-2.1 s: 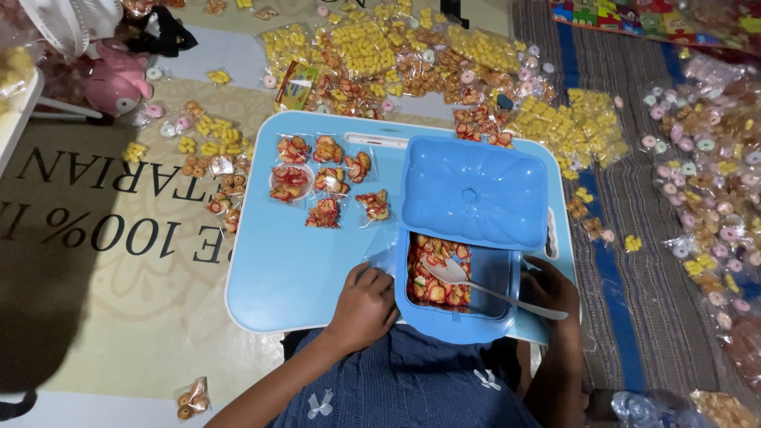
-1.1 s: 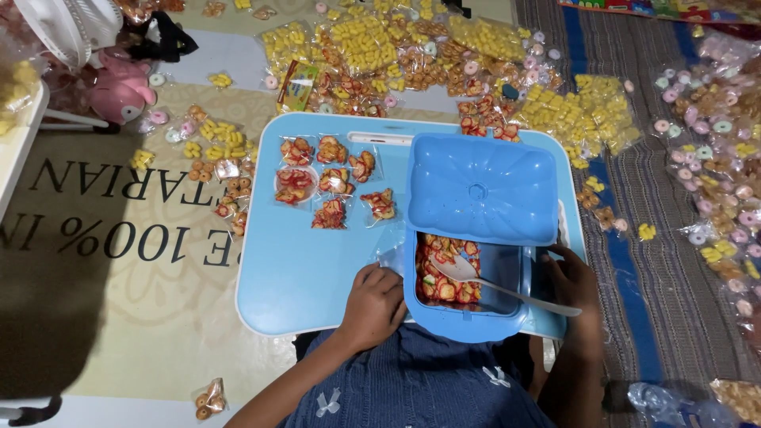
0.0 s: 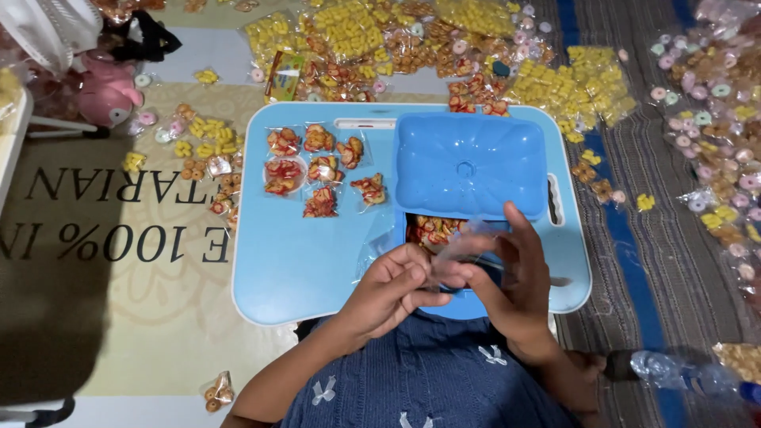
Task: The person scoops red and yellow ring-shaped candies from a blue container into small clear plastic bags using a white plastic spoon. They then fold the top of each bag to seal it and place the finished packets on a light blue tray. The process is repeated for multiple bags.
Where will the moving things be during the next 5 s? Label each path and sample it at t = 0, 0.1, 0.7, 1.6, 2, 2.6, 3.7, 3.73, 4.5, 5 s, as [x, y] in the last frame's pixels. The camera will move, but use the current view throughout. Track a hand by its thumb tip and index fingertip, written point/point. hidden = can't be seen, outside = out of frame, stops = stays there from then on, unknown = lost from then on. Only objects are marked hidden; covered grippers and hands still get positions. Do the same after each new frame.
white plastic spoon: [470, 249] [470, 249] [470, 249] [470, 249] [470, 249] [470, 249] [470, 249] [470, 249] [472, 253] [443, 269]
small clear plastic bag: [458, 253] [450, 258] [457, 263] [453, 274] [445, 279] [439, 268] [433, 238] [433, 238] [410, 212] [407, 213]
left hand: [423, 271]/[429, 275] [414, 268]/[432, 262] [454, 334]/[464, 243] [442, 273]/[447, 269] [443, 277]/[443, 277] [433, 265]/[440, 266] [427, 235]/[424, 222] [423, 233]/[421, 220] [394, 221]/[392, 211] [393, 217]/[395, 211]
right hand: [470, 270]/[507, 212] [469, 264]/[500, 217] [463, 280]/[479, 237] [453, 292]/[448, 279] [455, 283]/[448, 275] [449, 285]/[447, 262] [550, 277]/[582, 242] [550, 278]/[579, 241] [502, 313]/[485, 290] [466, 294]/[457, 267]

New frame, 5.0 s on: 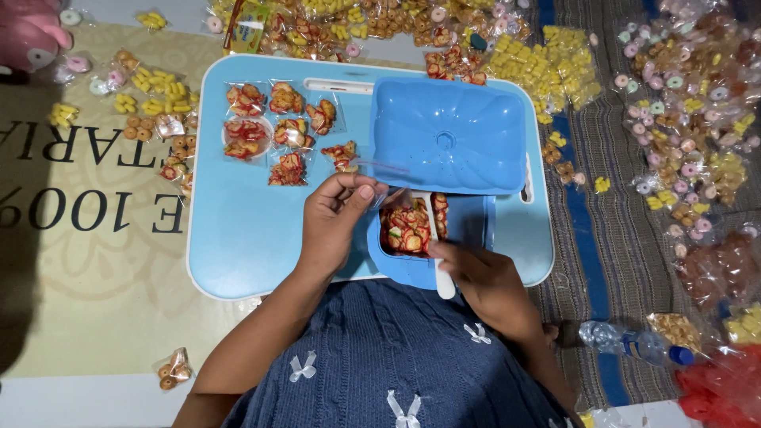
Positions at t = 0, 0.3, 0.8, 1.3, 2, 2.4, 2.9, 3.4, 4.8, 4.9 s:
white plastic spoon: [434, 238] [449, 231] [446, 188] [461, 233] [467, 203] [462, 180] [465, 191] [476, 203] [535, 176] [528, 213]
small clear plastic bag: [383, 182] [382, 184] [413, 174] [412, 152] [415, 155] [414, 155] [415, 152] [411, 151] [402, 184] [399, 183]
blue container lid: [447, 137] [447, 137] [453, 117] [457, 116] [457, 119] [458, 118] [460, 118] [460, 120] [450, 134] [450, 132]
single orange ring candy: hidden hidden hidden hidden hidden hidden hidden [409, 202] [438, 144] [438, 144]
left hand: [369, 185]/[372, 179] [369, 187]/[372, 182] [404, 169]/[411, 167] [395, 153]/[403, 155] [399, 159]/[406, 160] [399, 159]/[406, 160] [396, 156]/[403, 159] [393, 156]/[402, 158] [385, 196]/[393, 199] [379, 194]/[386, 198]
right hand: [442, 267]/[434, 239] [439, 286]/[444, 252] [454, 213]/[447, 202] [484, 247]/[473, 228] [500, 282]/[478, 261] [493, 218]/[473, 203] [538, 203]/[517, 192] [557, 214]/[538, 202] [625, 279]/[622, 250] [625, 299]/[635, 292]

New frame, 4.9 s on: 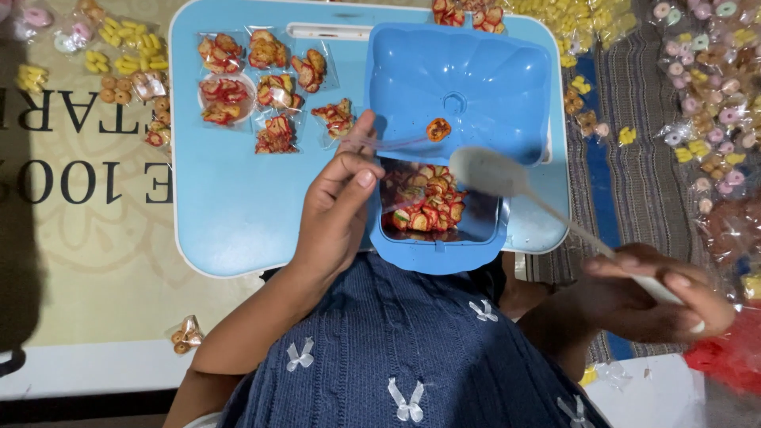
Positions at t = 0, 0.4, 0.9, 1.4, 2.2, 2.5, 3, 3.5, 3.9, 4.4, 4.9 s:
white plastic spoon: [561, 219] [543, 224] [526, 183] [503, 182] [513, 196] [506, 196] [495, 202] [555, 214] [590, 191] [577, 197] [580, 144]
small clear plastic bag: [400, 160] [418, 177] [427, 177] [420, 171] [427, 167] [412, 160] [410, 147] [422, 145] [421, 179] [428, 189] [428, 183]
spoonful of red and yellow candies: hidden hidden hidden hidden [430, 203] [428, 204] [419, 212] [453, 208] [473, 148] [448, 177] [445, 171]
left hand: [375, 174]/[385, 177] [398, 175]/[404, 177] [409, 167]/[412, 176] [404, 167]/[411, 173] [405, 172]/[409, 174] [402, 171]/[401, 171] [397, 163]/[392, 156] [409, 167]/[402, 144] [423, 190]/[417, 137] [418, 182]/[427, 150] [416, 176]/[430, 148]
right hand: [659, 292]/[675, 289] [610, 301]/[609, 266] [565, 230]/[566, 187] [590, 171]/[562, 165] [630, 182]/[594, 176] [613, 181]/[582, 177] [601, 176]/[572, 172] [672, 228]/[662, 200] [753, 245]/[719, 210] [671, 222]/[728, 213] outside/[720, 85]

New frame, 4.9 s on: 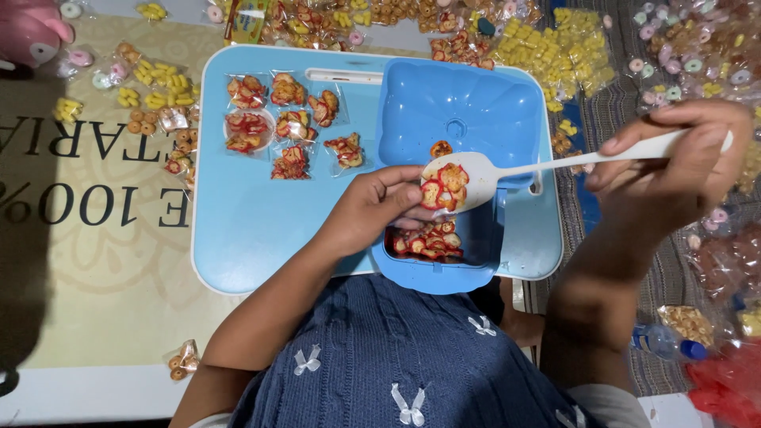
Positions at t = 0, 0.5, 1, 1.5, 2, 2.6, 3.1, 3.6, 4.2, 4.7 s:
white plastic spoon: [559, 163] [565, 145] [571, 147] [571, 156] [571, 151] [560, 161] [555, 167] [551, 156] [539, 194] [539, 201]
spoonful of red and yellow candies: [444, 188] [437, 179] [440, 171] [438, 179] [438, 177] [431, 182] [419, 181] [425, 181] [423, 186] [414, 193]
left hand: [417, 194]/[429, 170] [417, 200]/[422, 165] [418, 198]/[420, 157] [414, 197]/[418, 152] [418, 197]/[421, 154] [417, 202]/[418, 161] [408, 202]/[408, 151] [411, 207]/[424, 166] [411, 202]/[420, 162] [411, 201]/[420, 160]
right hand: [718, 127]/[668, 114] [741, 112]/[682, 96] [743, 129]/[685, 104] [732, 143]/[678, 119] [727, 129]/[673, 114] [724, 138]/[666, 116] [727, 170]/[675, 129] [731, 173]/[685, 122] [707, 334]/[606, 246] [626, 254]/[680, 275]

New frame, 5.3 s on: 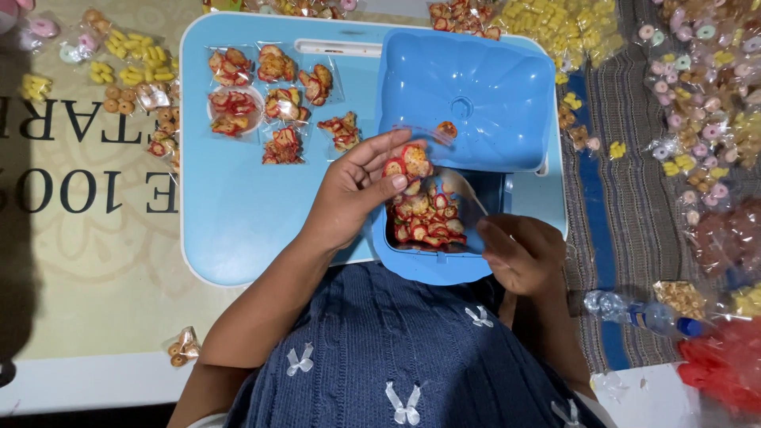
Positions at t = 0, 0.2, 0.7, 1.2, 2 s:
white plastic spoon: [478, 204] [490, 199] [489, 200] [499, 199] [515, 206]
small clear plastic bag: [414, 158] [414, 158] [415, 158] [414, 159] [396, 151]
left hand: [406, 180]/[405, 131] [405, 180]/[405, 131] [407, 181]/[407, 131] [406, 181]/[405, 131] [379, 156]/[389, 126]
right hand: [492, 251]/[475, 226] [516, 234]/[506, 204] [521, 224]/[503, 199] [602, 174]/[567, 166] [628, 186]/[594, 175]

